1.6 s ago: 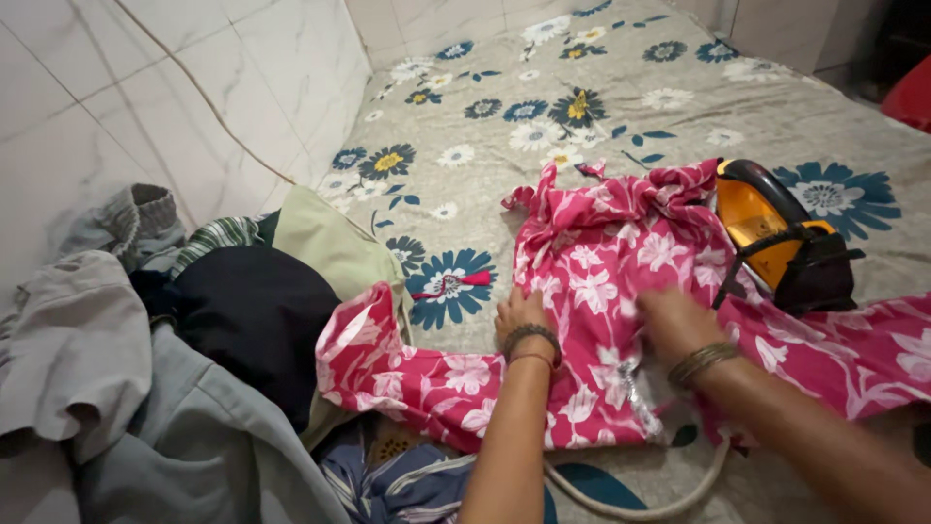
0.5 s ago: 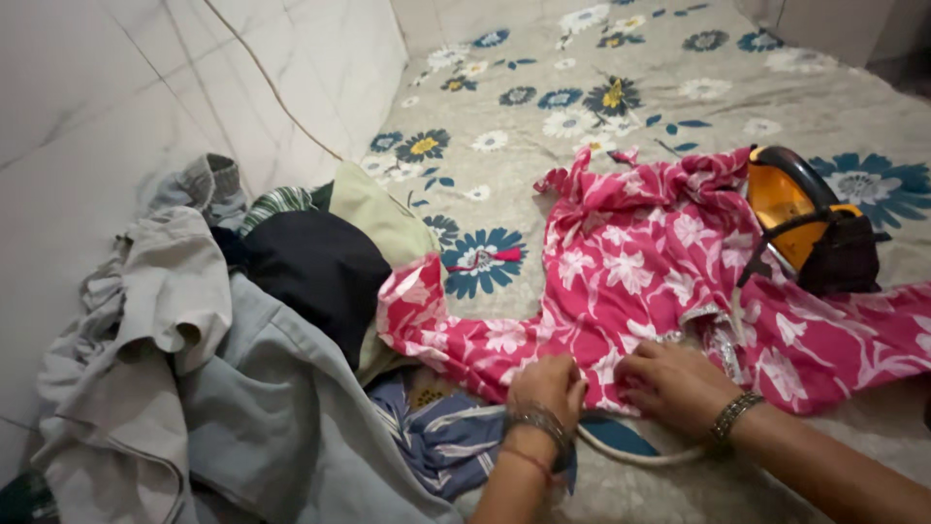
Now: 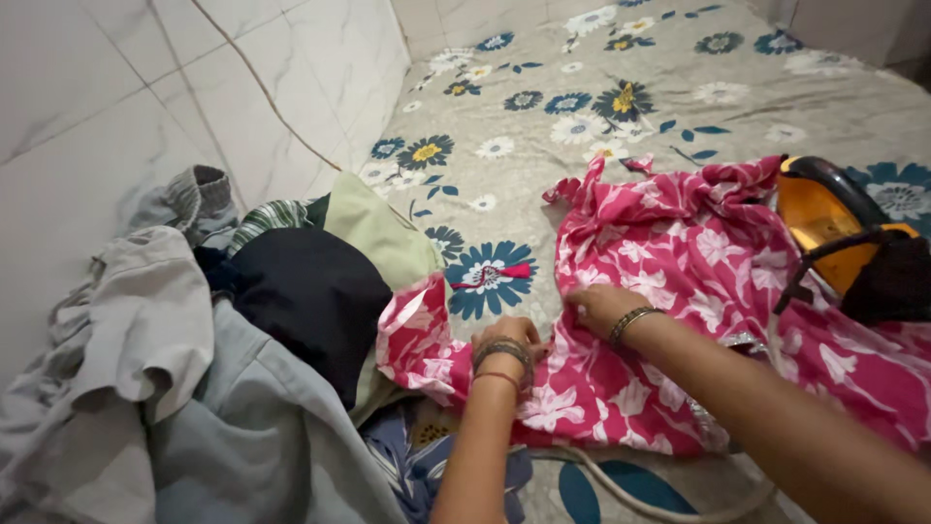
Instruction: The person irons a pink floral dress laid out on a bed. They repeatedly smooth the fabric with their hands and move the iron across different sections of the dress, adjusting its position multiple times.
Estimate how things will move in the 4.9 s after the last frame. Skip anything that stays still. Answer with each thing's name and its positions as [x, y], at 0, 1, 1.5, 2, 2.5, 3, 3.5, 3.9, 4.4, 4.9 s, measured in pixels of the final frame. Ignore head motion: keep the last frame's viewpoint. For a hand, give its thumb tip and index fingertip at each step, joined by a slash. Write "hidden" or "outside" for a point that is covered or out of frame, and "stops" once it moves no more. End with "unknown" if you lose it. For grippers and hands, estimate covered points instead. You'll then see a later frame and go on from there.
pink floral dress: [662, 298] [671, 306] [675, 291] [675, 291] [683, 282] [681, 299] [649, 305] stops
orange and black iron: [844, 240] [844, 240] [844, 240] [822, 250] outside outside [719, 263] [615, 355] [642, 368] [621, 346]
left hand: [547, 347]/[533, 341] [512, 405]/[517, 402] [633, 382]/[588, 325] [705, 397]/[643, 333] [737, 299]/[732, 262] [880, 312]/[867, 301] [706, 452]/[656, 410] [621, 464]/[618, 453] [543, 356]/[509, 326] [539, 346]/[509, 329]
right hand: [580, 309]/[568, 300] [701, 407]/[657, 396] [685, 395]/[663, 352] [795, 214]/[810, 215] outside outside [720, 207]/[725, 216] [595, 322]/[608, 326] [616, 327]/[635, 338] [601, 298]/[619, 312]

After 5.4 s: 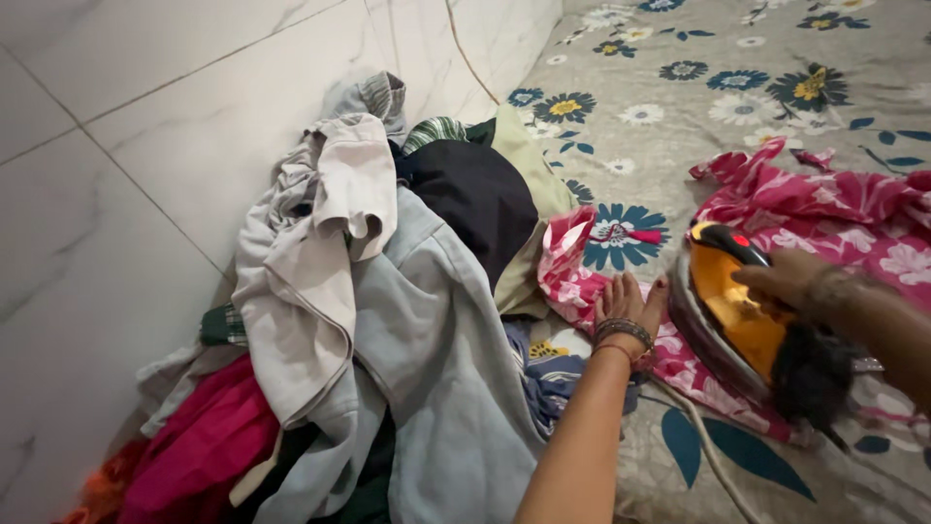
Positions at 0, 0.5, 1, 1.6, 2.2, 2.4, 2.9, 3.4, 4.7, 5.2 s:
pink floral dress: [829, 245] [829, 245] [829, 245] [829, 245] [855, 247] [855, 254] [894, 254] [826, 282] [802, 310] [868, 261]
orange and black iron: [756, 323] [720, 323] [710, 320] [676, 306] [743, 353] [708, 335] [766, 345] outside outside [896, 352]
left hand: [664, 281]/[624, 271] [630, 264]/[596, 261] [627, 265]/[594, 259] [597, 273]/[580, 258] [578, 263]/[581, 237] [563, 247]/[559, 221] [575, 213]/[564, 199] [808, 370]/[741, 305] [652, 296]/[606, 273] [593, 307]/[571, 281]
right hand: [737, 275]/[760, 296] [704, 279]/[728, 299] [698, 284]/[720, 302] [666, 270]/[679, 283] [716, 316]/[732, 328] [679, 299]/[690, 303] [740, 305]/[755, 315] outside outside [856, 314]/[868, 319]

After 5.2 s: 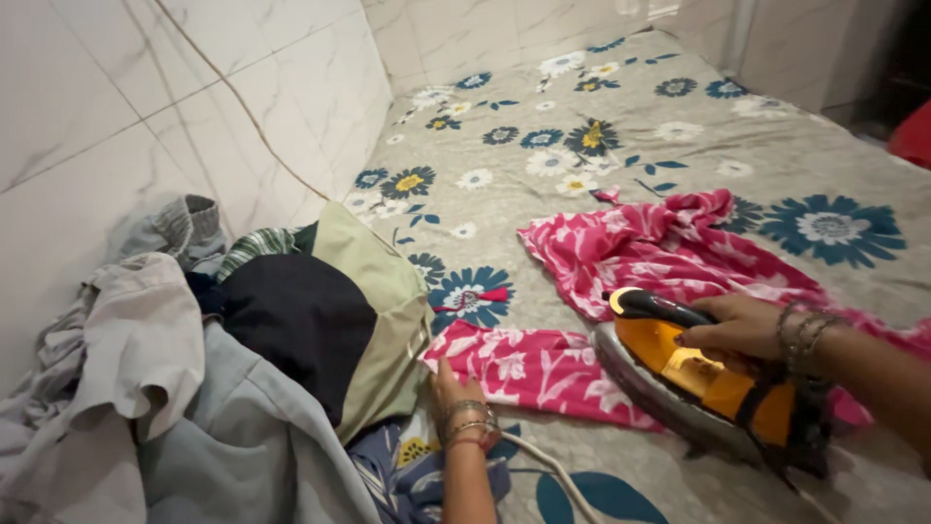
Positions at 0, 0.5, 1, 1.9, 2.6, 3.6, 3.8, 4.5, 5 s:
orange and black iron: [708, 378] [613, 352] [640, 393] [585, 362] [604, 386] [578, 385] [618, 391] [602, 392] [578, 390]
left hand: [471, 379]/[445, 357] [467, 381]/[438, 360] [465, 380]/[436, 360] [454, 379]/[426, 358] [428, 372]/[408, 362] [434, 366]/[415, 349] [428, 367]/[424, 357] [447, 364]/[417, 356] [388, 349]/[392, 343]
right hand: [676, 341]/[687, 340] [593, 318]/[606, 321] [612, 361]/[610, 351] [566, 338]/[573, 334] [575, 360]/[587, 359] [550, 357]/[563, 357] [588, 364]/[597, 364] [579, 368]/[576, 360] [556, 369]/[549, 360]

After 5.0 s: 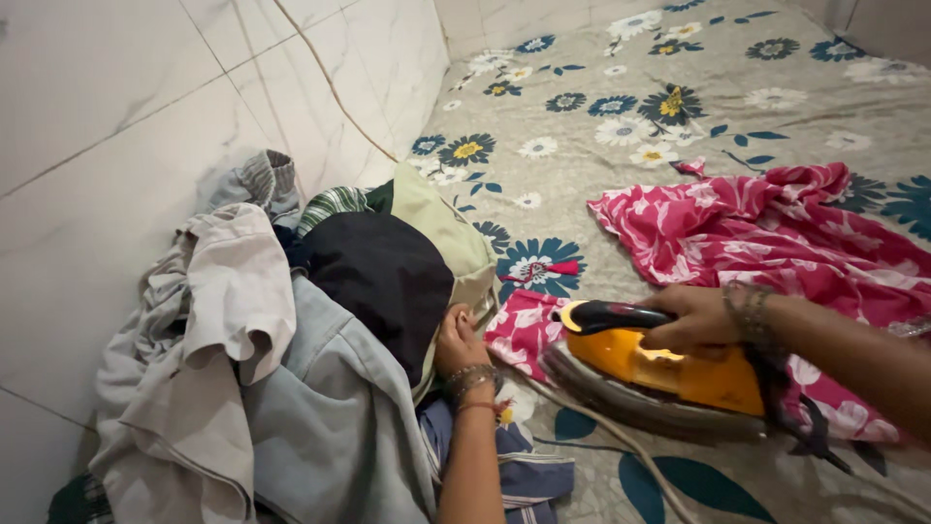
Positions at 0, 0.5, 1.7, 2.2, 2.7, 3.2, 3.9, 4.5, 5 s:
orange and black iron: [666, 371] [652, 368] [770, 376] [800, 396] [794, 410] [790, 381] [778, 406] [623, 319] [773, 415]
left hand: [464, 316]/[467, 310] [495, 306]/[487, 290] [628, 340]/[591, 316] [613, 327]/[588, 305] [614, 330]/[588, 311] [599, 336]/[567, 311] [572, 336]/[526, 311] [538, 315]/[508, 298] [524, 295]/[517, 286]
right hand: [645, 348]/[634, 339] [625, 333]/[643, 333] [743, 325]/[768, 334] [740, 323]/[777, 281] [705, 333]/[689, 298] [740, 333]/[752, 315] [737, 351]/[736, 321] [597, 279]/[608, 261] [738, 370]/[735, 339]

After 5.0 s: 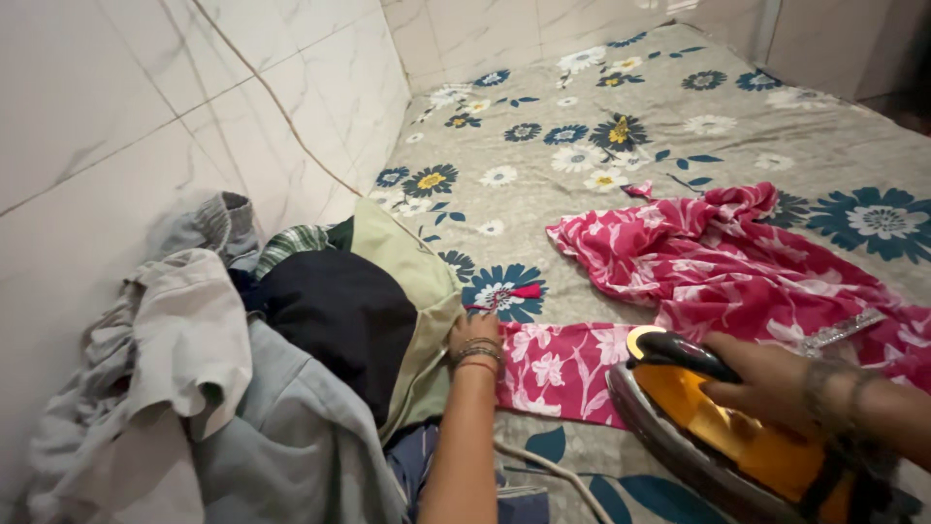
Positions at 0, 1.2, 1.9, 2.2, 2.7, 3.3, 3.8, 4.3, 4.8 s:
pink floral dress: [727, 298] [727, 298] [727, 298] [733, 305] [675, 309] [665, 333] [704, 313] stops
orange and black iron: [735, 429] [843, 503] outside outside [800, 317] [849, 287] [822, 248] stops
left hand: [491, 323]/[485, 314] [648, 352]/[653, 339] [784, 420]/[745, 357] [729, 419]/[736, 362] [560, 380]/[568, 334] [450, 453]/[471, 433] [676, 307]/[678, 266] [698, 327]/[676, 285] [703, 329]/[684, 288]
right hand: [699, 387]/[694, 356] [834, 468]/[813, 417] outside outside [782, 263]/[812, 263] [822, 228]/[850, 236] [794, 195]/[825, 200] [790, 201]/[817, 199] [797, 226]/[808, 198]

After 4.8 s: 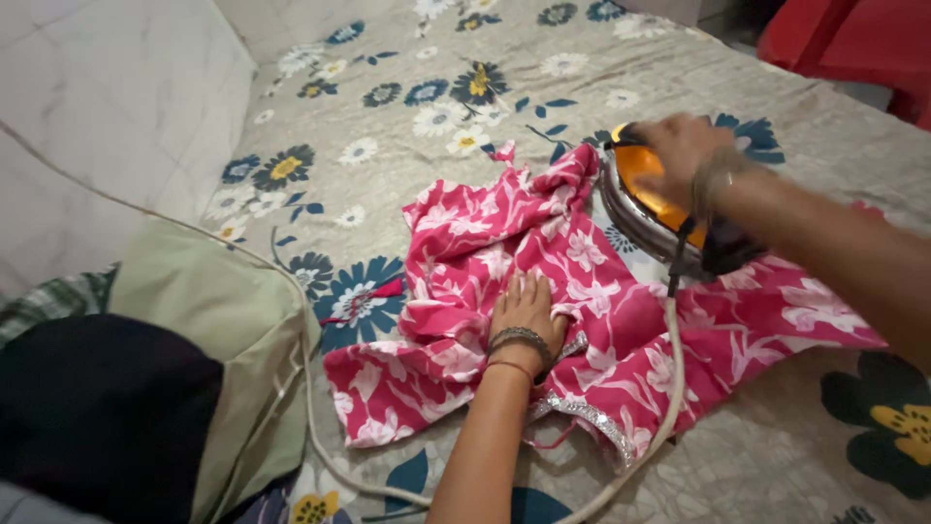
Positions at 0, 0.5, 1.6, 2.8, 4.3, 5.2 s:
pink floral dress: [570, 291] [557, 306] [406, 3] [503, 322] [503, 322] [498, 343]
left hand: [565, 318]/[542, 275] [485, 349]/[487, 333] [229, 13]/outside [391, 498]/[396, 442] [373, 394]/[324, 376] [226, 442]/[226, 443]
right hand: [638, 190]/[645, 156] [795, 360]/[783, 345] outside [726, 400]/[695, 359] [501, 340]/[514, 291] [490, 344]/[506, 295]

